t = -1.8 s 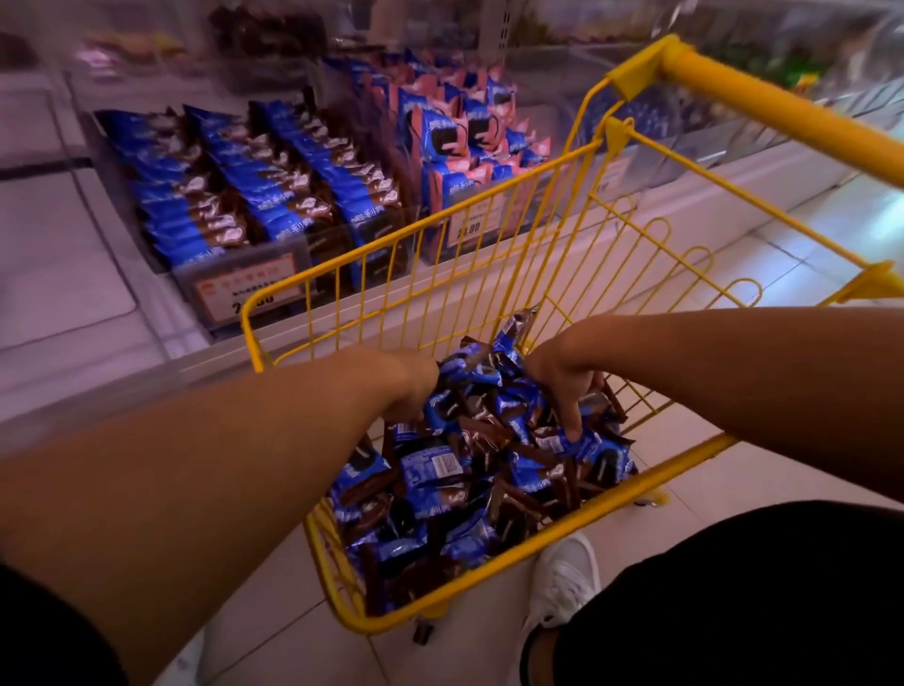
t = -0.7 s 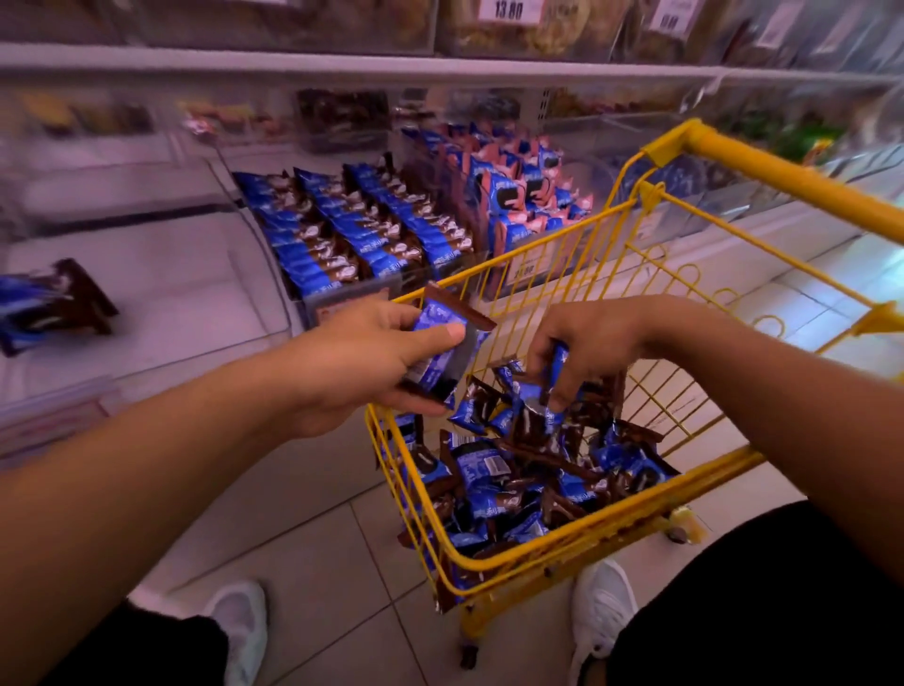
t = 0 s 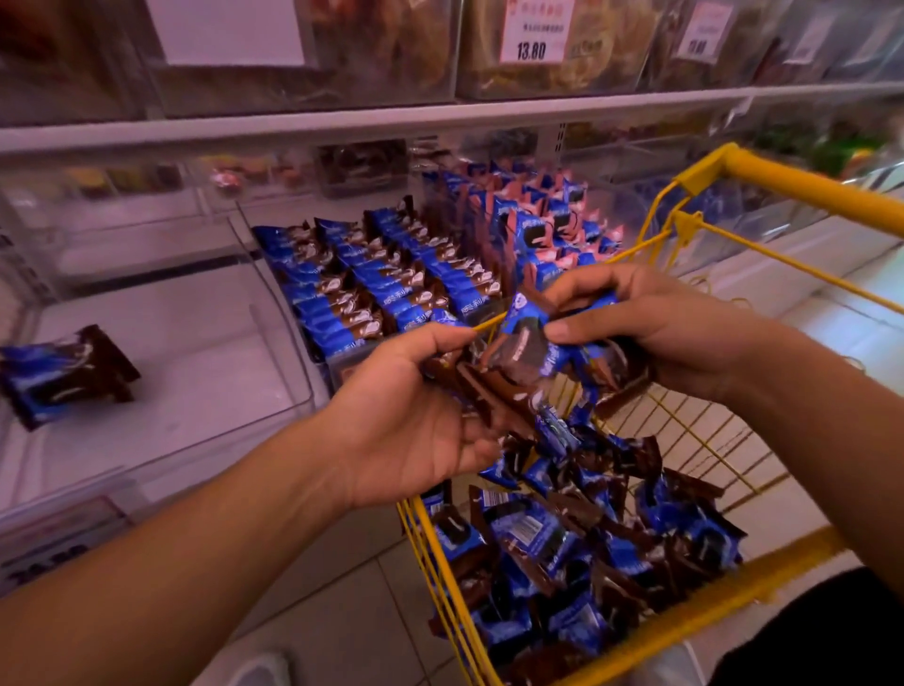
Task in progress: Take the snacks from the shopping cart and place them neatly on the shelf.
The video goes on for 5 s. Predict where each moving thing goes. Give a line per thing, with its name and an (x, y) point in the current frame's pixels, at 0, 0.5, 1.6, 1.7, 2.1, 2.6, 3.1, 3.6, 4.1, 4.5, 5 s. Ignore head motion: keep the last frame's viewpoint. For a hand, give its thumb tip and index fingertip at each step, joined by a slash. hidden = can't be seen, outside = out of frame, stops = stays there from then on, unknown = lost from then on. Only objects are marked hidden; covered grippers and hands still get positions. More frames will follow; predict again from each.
blue and brown snack packets: (473, 385) (461, 355) (448, 329) (440, 320) (387, 298) outside (30, 394) (41, 401) hidden hidden hidden
blue and brown snack packets: (565, 347) (560, 316) (541, 325) (519, 324) (434, 323) outside (17, 426) (18, 430) (51, 437) stops
left hand: (485, 343)/(524, 370) (474, 342)/(530, 342) (476, 329)/(443, 296) (461, 306)/(413, 273) (403, 265)/(416, 254) outside/(0, 230) outside outside (501, 498)/(469, 457) (568, 565)/(526, 513) (548, 535)/(534, 486)
right hand: (557, 347)/(541, 316) (560, 301)/(537, 293) (556, 348)/(510, 277) (530, 346)/(503, 265) (442, 327)/(417, 267) outside (64, 463)/(47, 382) (61, 450)/(84, 399) (602, 504)/(594, 455) (643, 526)/(612, 449) (670, 544)/(654, 494)

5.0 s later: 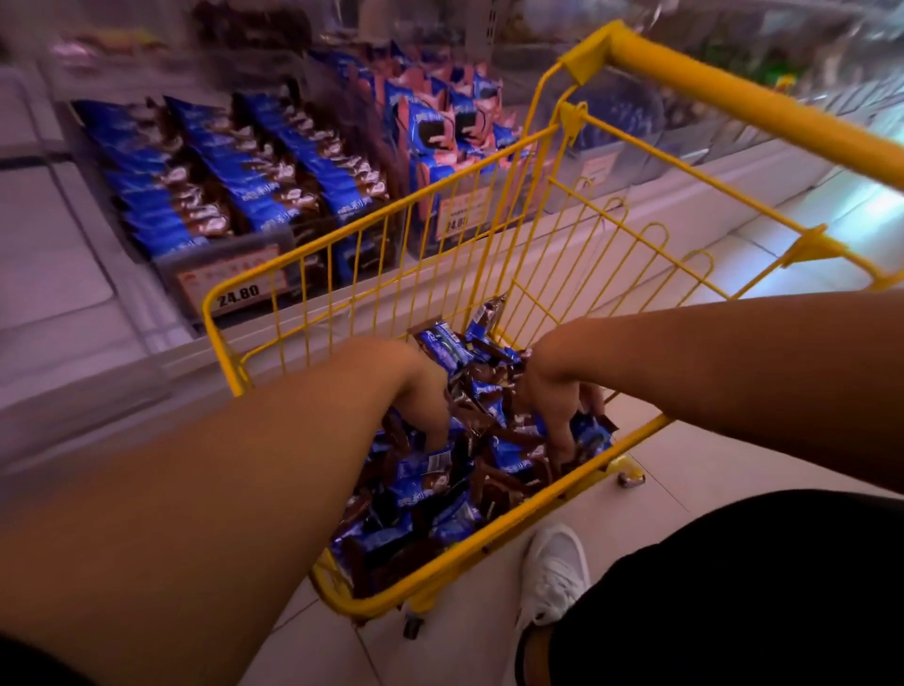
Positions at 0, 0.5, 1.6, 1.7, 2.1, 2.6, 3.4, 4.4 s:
blue and brown snack packets: hidden (412, 383) (211, 229) (206, 215) (239, 258) (270, 251) (239, 219) (64, 131)
blue and brown snack packets: hidden hidden (360, 231) (371, 203) (359, 224) (358, 207) (355, 243) (236, 181)
left hand: (432, 450)/(429, 405) (445, 380)/(442, 390) (238, 269)/(249, 205) (243, 249)/(236, 187) (226, 310)/(291, 242) (264, 232)/(242, 190) (212, 190)/(222, 174) (169, 189)/(108, 112)
right hand: (549, 452)/(544, 409) (558, 437)/(566, 406) (349, 220)/(329, 229) (359, 189)/(318, 208) (304, 207)/(294, 177) (334, 155)/(315, 148) (311, 213)/(286, 160) (77, 160)/(125, 130)

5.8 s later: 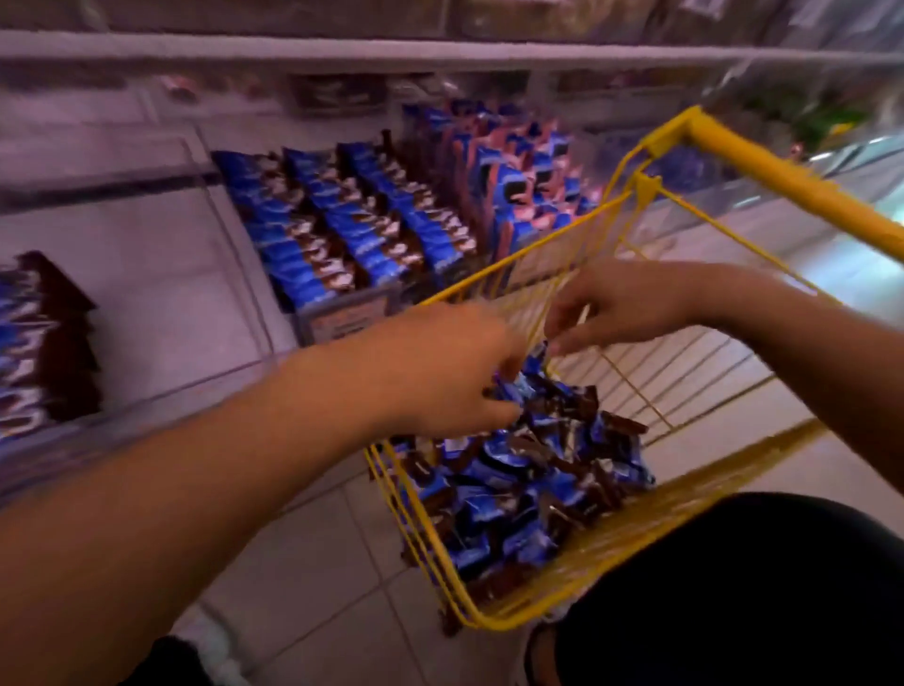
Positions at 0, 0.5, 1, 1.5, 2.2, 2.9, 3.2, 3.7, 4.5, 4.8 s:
blue and brown snack packets: hidden hidden (478, 301) (197, 299) outside outside outside outside (11, 368) outside
blue and brown snack packet: hidden hidden (576, 296) (282, 254) (150, 239) outside outside outside (5, 449) outside
left hand: (528, 409)/(507, 380) (499, 480)/(478, 449) (479, 265)/(519, 305) (234, 264)/(258, 256) (18, 260)/(36, 257) outside/(13, 206) outside/(23, 241) outside/(46, 286) outside/(19, 357) outside/(4, 349)
right hand: (556, 353)/(556, 340) (490, 408)/(526, 401) (571, 285)/(539, 295) (242, 269)/(237, 219) (145, 193)/(115, 221) (10, 248)/(11, 181) (23, 280)/(2, 170) outside (46, 450)/(43, 428) outside

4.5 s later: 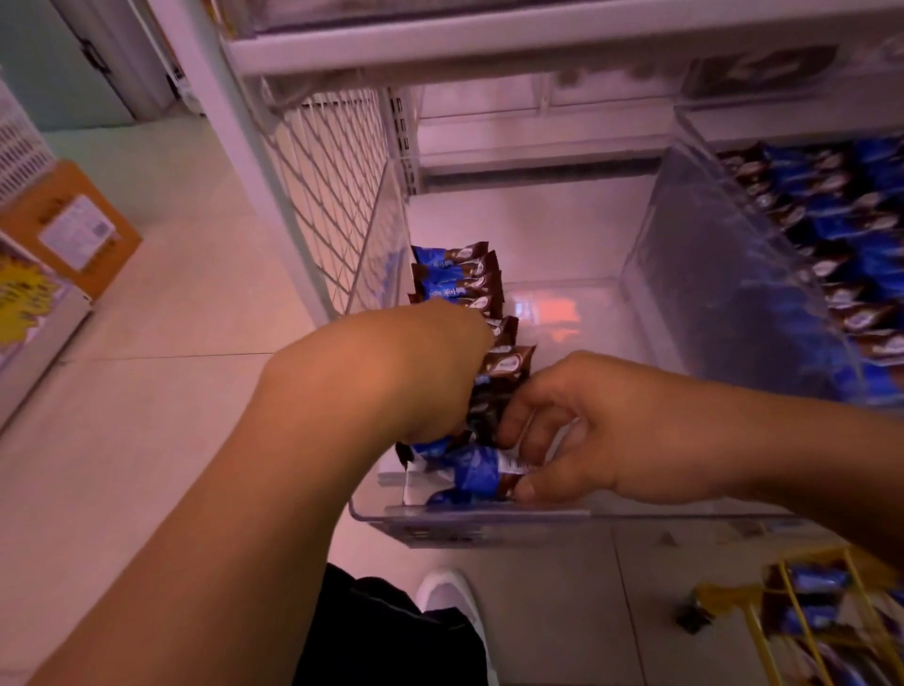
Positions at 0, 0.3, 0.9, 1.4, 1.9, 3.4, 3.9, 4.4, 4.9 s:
blue and brown snack packets: (487, 382) (476, 366) (457, 385) (450, 452) stops
blue and brown snack packet: (477, 474) (461, 460) (418, 467) (566, 268) (519, 266) stops
left hand: (457, 414)/(478, 362) (444, 408)/(464, 347) (443, 399)/(455, 336) (518, 313)/(474, 260) (481, 341)/(461, 280) outside outside outside outside
right hand: (514, 493)/(502, 458) (480, 484)/(468, 459) (448, 472)/(465, 439) (573, 254)/(582, 235) (532, 270)/(531, 231) outside unknown

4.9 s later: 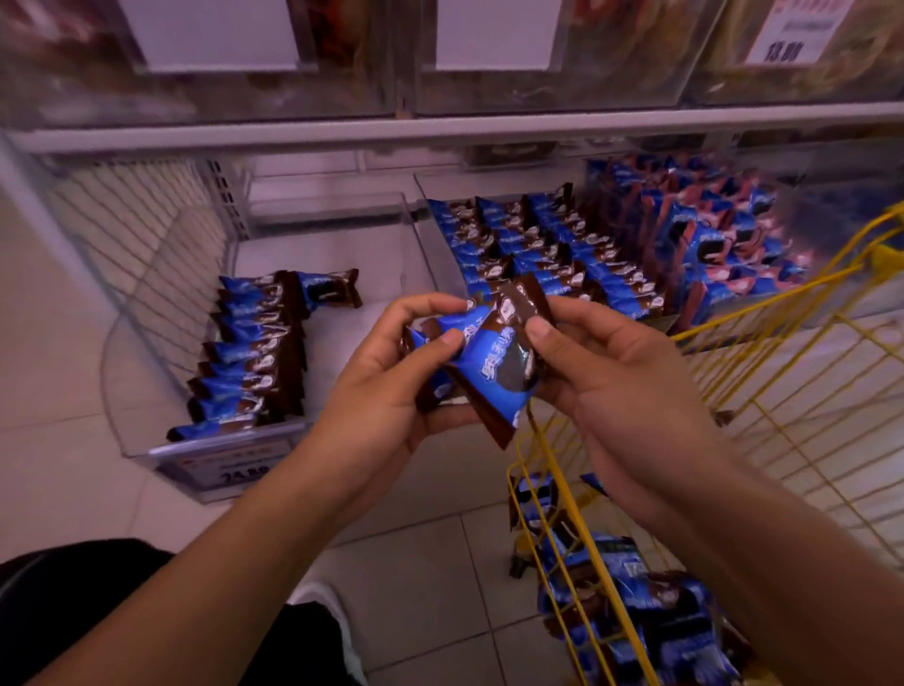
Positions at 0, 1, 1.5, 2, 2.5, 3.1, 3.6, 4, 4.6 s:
blue and brown snack packets: (438, 354) (275, 271) (311, 309) (301, 300) hidden hidden hidden hidden (379, 317)
blue and brown snack packets: (497, 356) (302, 278) (327, 329) (309, 315) hidden hidden hidden hidden (324, 321)
blue and brown snack packets: hidden hidden hidden hidden hidden hidden hidden (649, 471) (614, 370)
blue and brown snack packets: hidden hidden hidden hidden hidden hidden hidden (720, 486) (751, 371)
left hand: (467, 337)/(471, 311) (301, 264)/(292, 243) (302, 346)/(274, 293) (275, 350)/(257, 298) (458, 302)/(449, 311) (606, 568)/(584, 511) (601, 552)/(587, 530) (673, 458)/(676, 451) (634, 380)/(606, 335)
right hand: (536, 325)/(520, 302) (303, 308)/(294, 269) (326, 345)/(331, 312) (329, 330)/(320, 307) (511, 350)/(536, 360) (720, 590)/(695, 507) (713, 580)/(679, 498) (736, 491)/(708, 464) (775, 394)/(702, 360)

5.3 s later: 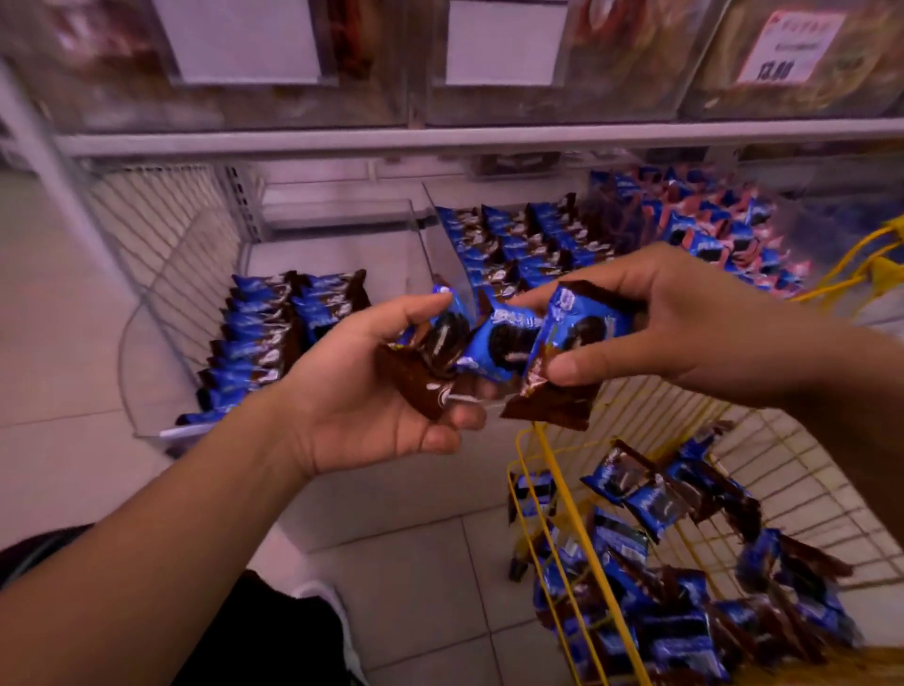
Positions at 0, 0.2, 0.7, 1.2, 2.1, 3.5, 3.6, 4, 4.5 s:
blue and brown snack packets: (428, 361) (400, 398) (355, 314) (341, 295) (350, 298) (331, 321) (326, 338) (316, 343) hidden
blue and brown snack packets: (551, 351) (502, 382) (448, 312) (437, 310) (434, 274) (347, 346) (340, 365) (323, 367) hidden
left hand: (459, 305)/(523, 348) (450, 349)/(498, 437) (357, 269)/(437, 301) (350, 258)/(386, 268) (342, 276)/(338, 272) (285, 303)/(270, 251) (296, 329)/(275, 300) (307, 361)/(285, 308) (595, 344)/(570, 350)
right hand: (563, 375)/(511, 310) (520, 403)/(464, 348) (467, 305)/(448, 278) (451, 302)/(440, 277) (439, 251)/(448, 254) (346, 367)/(345, 328) (337, 381)/(340, 341) (330, 374)/(330, 291) (605, 361)/(639, 376)

